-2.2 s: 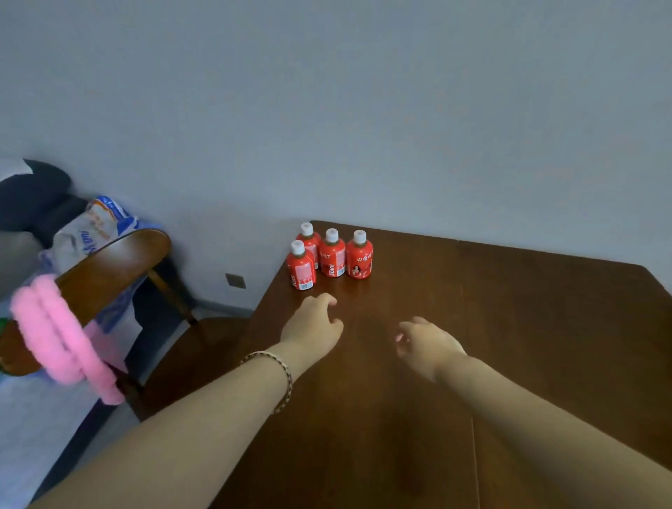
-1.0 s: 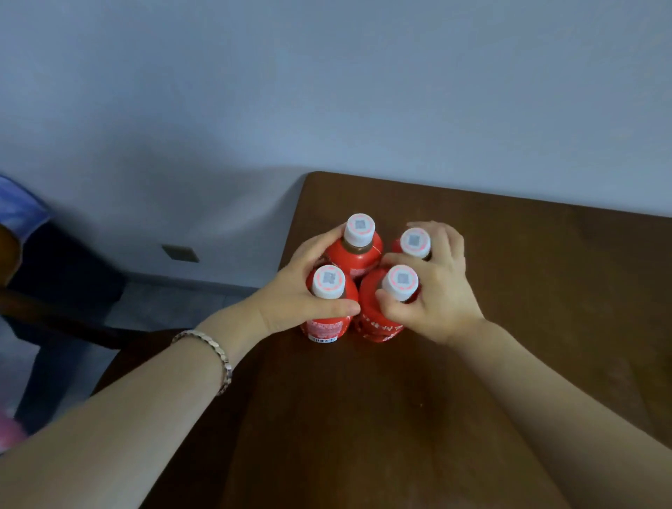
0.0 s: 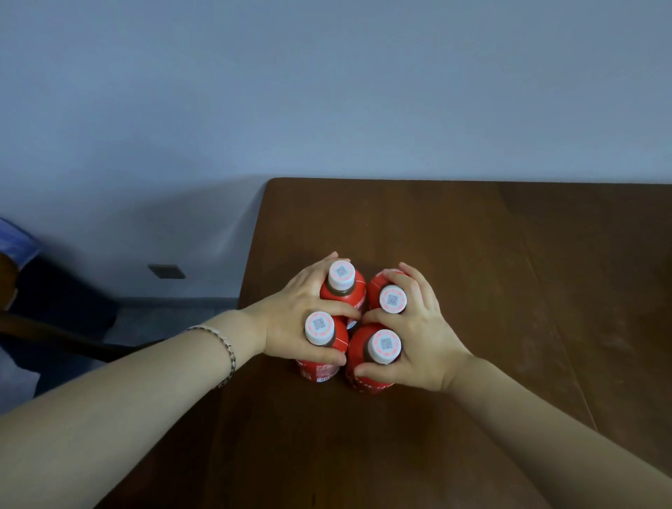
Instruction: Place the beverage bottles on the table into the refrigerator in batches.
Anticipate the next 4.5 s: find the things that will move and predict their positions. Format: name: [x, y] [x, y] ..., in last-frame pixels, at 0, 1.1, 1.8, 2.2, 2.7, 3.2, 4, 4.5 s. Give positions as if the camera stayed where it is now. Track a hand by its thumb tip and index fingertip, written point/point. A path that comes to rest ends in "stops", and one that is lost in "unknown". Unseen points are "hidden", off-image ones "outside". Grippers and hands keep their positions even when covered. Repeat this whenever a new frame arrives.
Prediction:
red juice bottle with white cap: [321, 348] [333, 370] outside hidden hidden hidden hidden hidden
red juice bottle with white cap: [343, 294] [336, 302] outside hidden hidden hidden hidden hidden
red juice bottle with white cap: [376, 359] [399, 367] outside hidden hidden hidden hidden hidden
red juice bottle with white cap: [388, 297] [417, 299] outside hidden hidden hidden hidden hidden
left hand: [349, 361]/[366, 314] [361, 348]/[373, 312] outside unknown
right hand: [351, 363]/[353, 319] [391, 327]/[388, 324] outside unknown

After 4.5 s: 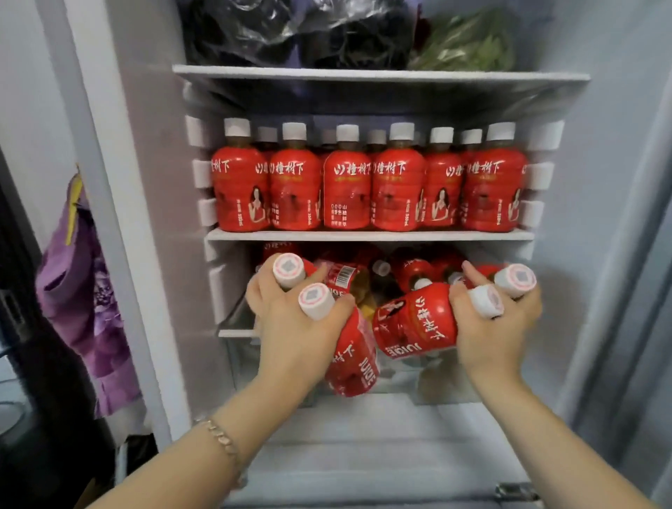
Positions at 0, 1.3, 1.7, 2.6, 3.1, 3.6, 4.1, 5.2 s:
red juice bottle with white cap: [277, 253] [277, 253] [277, 253] [277, 253] [295, 259] [289, 268] [284, 280] [278, 285]
red juice bottle with white cap: [344, 279] [344, 279] [344, 279] [344, 279] [344, 279] [344, 279] [344, 279] [319, 278]
red juice bottle with white cap: [342, 344] [328, 282] [344, 281] [386, 289] [383, 286] [378, 285] [379, 287] [395, 275]
red juice bottle with white cap: [430, 318] [399, 309] [450, 289] [445, 286] stops
red juice bottle with white cap: [485, 279] hidden [397, 276] hidden hidden hidden hidden hidden
left hand: [358, 296]/[336, 269] [368, 244]/[366, 252] [359, 272]/[373, 251] [350, 282]/[357, 277] [314, 263]/[282, 252] [312, 267]/[264, 247] [310, 277]/[266, 252] [291, 285]/[259, 236]
right hand: [450, 283]/[466, 256] [371, 296]/[408, 266] [418, 282]/[463, 254] [360, 297]/[399, 243] [357, 293]/[390, 246] [354, 292]/[386, 246] [354, 293]/[388, 246] [309, 285]/[305, 259]

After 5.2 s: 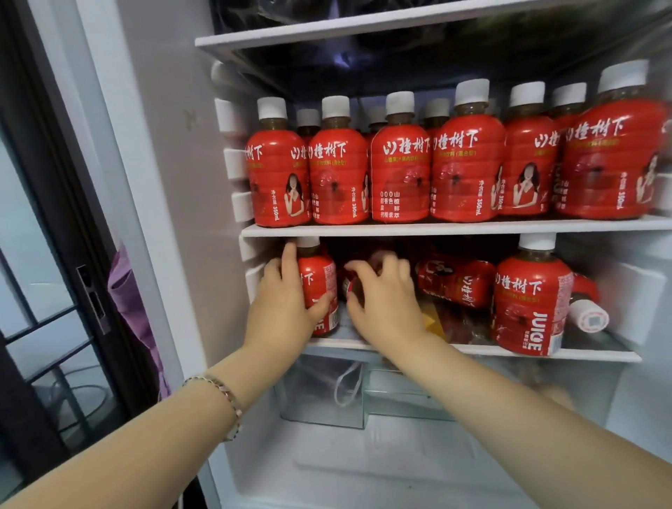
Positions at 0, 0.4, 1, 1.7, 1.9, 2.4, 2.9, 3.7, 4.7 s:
red juice bottle with white cap: [314, 289] [296, 277] [296, 277] [296, 279] [297, 278] [296, 281] [295, 280] [304, 277] [304, 277]
red juice bottle with white cap: [363, 281] [375, 273] [443, 287] [452, 284] [452, 283] [465, 288] stops
red juice bottle with white cap: hidden hidden [369, 254] [369, 254] [369, 254] [369, 254] [356, 262] [373, 289] [277, 315]
left hand: [329, 289]/[292, 233] [313, 313]/[309, 290] [316, 305]/[312, 270] [316, 306]/[311, 268] [317, 307]/[312, 269] [316, 309]/[312, 272] [316, 308]/[312, 272] [337, 314]/[311, 255] [316, 319]/[267, 288]
right hand: [350, 289]/[346, 259] [363, 289]/[400, 242] [409, 284]/[467, 241] [427, 312]/[420, 286] [425, 312]/[417, 287] [386, 304]/[383, 263] [353, 286]/[366, 252] [366, 299]/[388, 282] [332, 284]/[322, 261]

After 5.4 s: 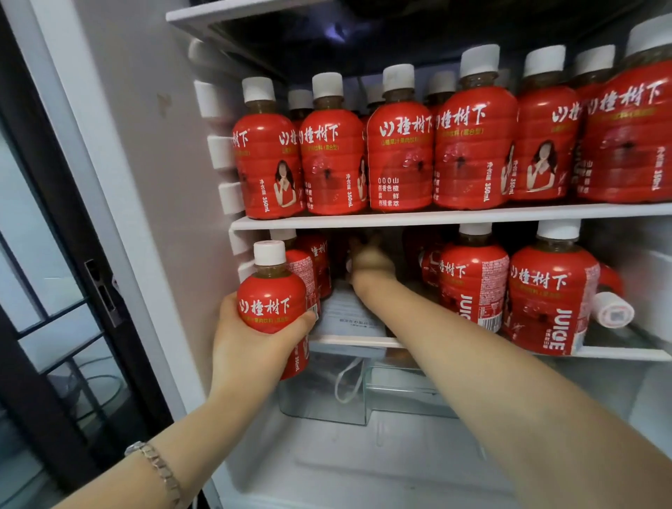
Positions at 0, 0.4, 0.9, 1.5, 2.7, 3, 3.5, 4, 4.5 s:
red juice bottle with white cap: hidden [386, 284] [368, 290] [364, 294] [378, 289] [364, 286] [363, 282] [365, 279] [382, 286]
red juice bottle with white cap: [274, 311] [276, 313] [276, 311] [277, 309] [279, 291] [276, 287] [280, 283] [289, 290] [309, 282]
left hand: [313, 313]/[263, 284] [315, 315]/[267, 287] [316, 312]/[266, 283] [315, 309]/[265, 282] [316, 287]/[266, 261] [311, 286]/[265, 259] [321, 282]/[267, 253] [327, 289]/[266, 264] [338, 279]/[286, 247]
right hand: [346, 249]/[359, 239] [384, 243]/[405, 228] [365, 240]/[394, 233] [357, 238]/[381, 232] [399, 224]/[416, 230] [350, 229]/[363, 241] [340, 298]/[386, 270] [340, 293]/[382, 242] [352, 301]/[393, 253]

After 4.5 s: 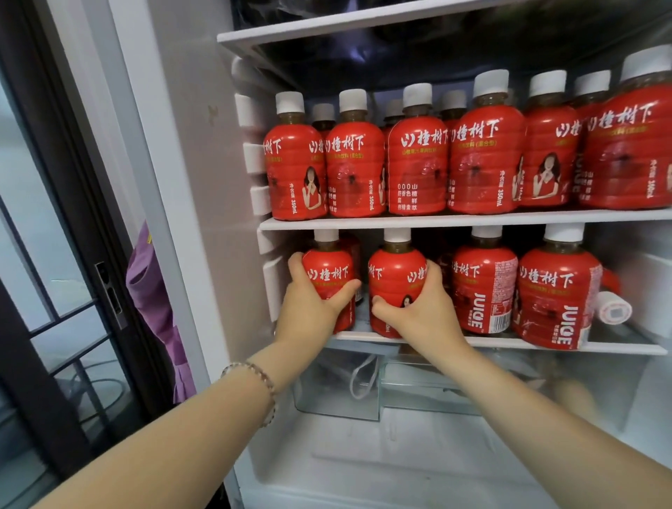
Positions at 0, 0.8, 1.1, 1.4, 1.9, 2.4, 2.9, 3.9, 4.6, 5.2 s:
red juice bottle with white cap: [484, 283] [484, 283] [484, 283] [484, 283] [484, 283] [484, 283] [484, 283] [387, 267] [370, 250] [370, 250]
red juice bottle with white cap: [398, 285] [369, 260] [367, 258] [366, 259] [361, 261] [348, 253] hidden hidden hidden hidden
red juice bottle with white cap: [445, 262] [445, 262] [445, 262] [445, 262] [445, 262] [445, 262] [445, 262] [445, 262] [445, 262] [427, 281]
red juice bottle with white cap: [329, 281] [318, 281] [317, 275] stops
left hand: [358, 279]/[307, 248] [327, 297]/[314, 248] [330, 294]/[318, 249] [331, 299]/[318, 250] [335, 297]/[321, 246] [333, 293]/[318, 239] [333, 299]/[308, 247] [334, 285]/[325, 254] stops
right hand: [370, 299]/[407, 255] [366, 295]/[373, 263] [353, 273]/[367, 255] [365, 265]/[372, 257] [358, 266]/[371, 250] [333, 275]/[333, 277] [345, 287]/[332, 262] [361, 268]/[400, 263] [374, 270]/[372, 256] [425, 309]/[406, 262]

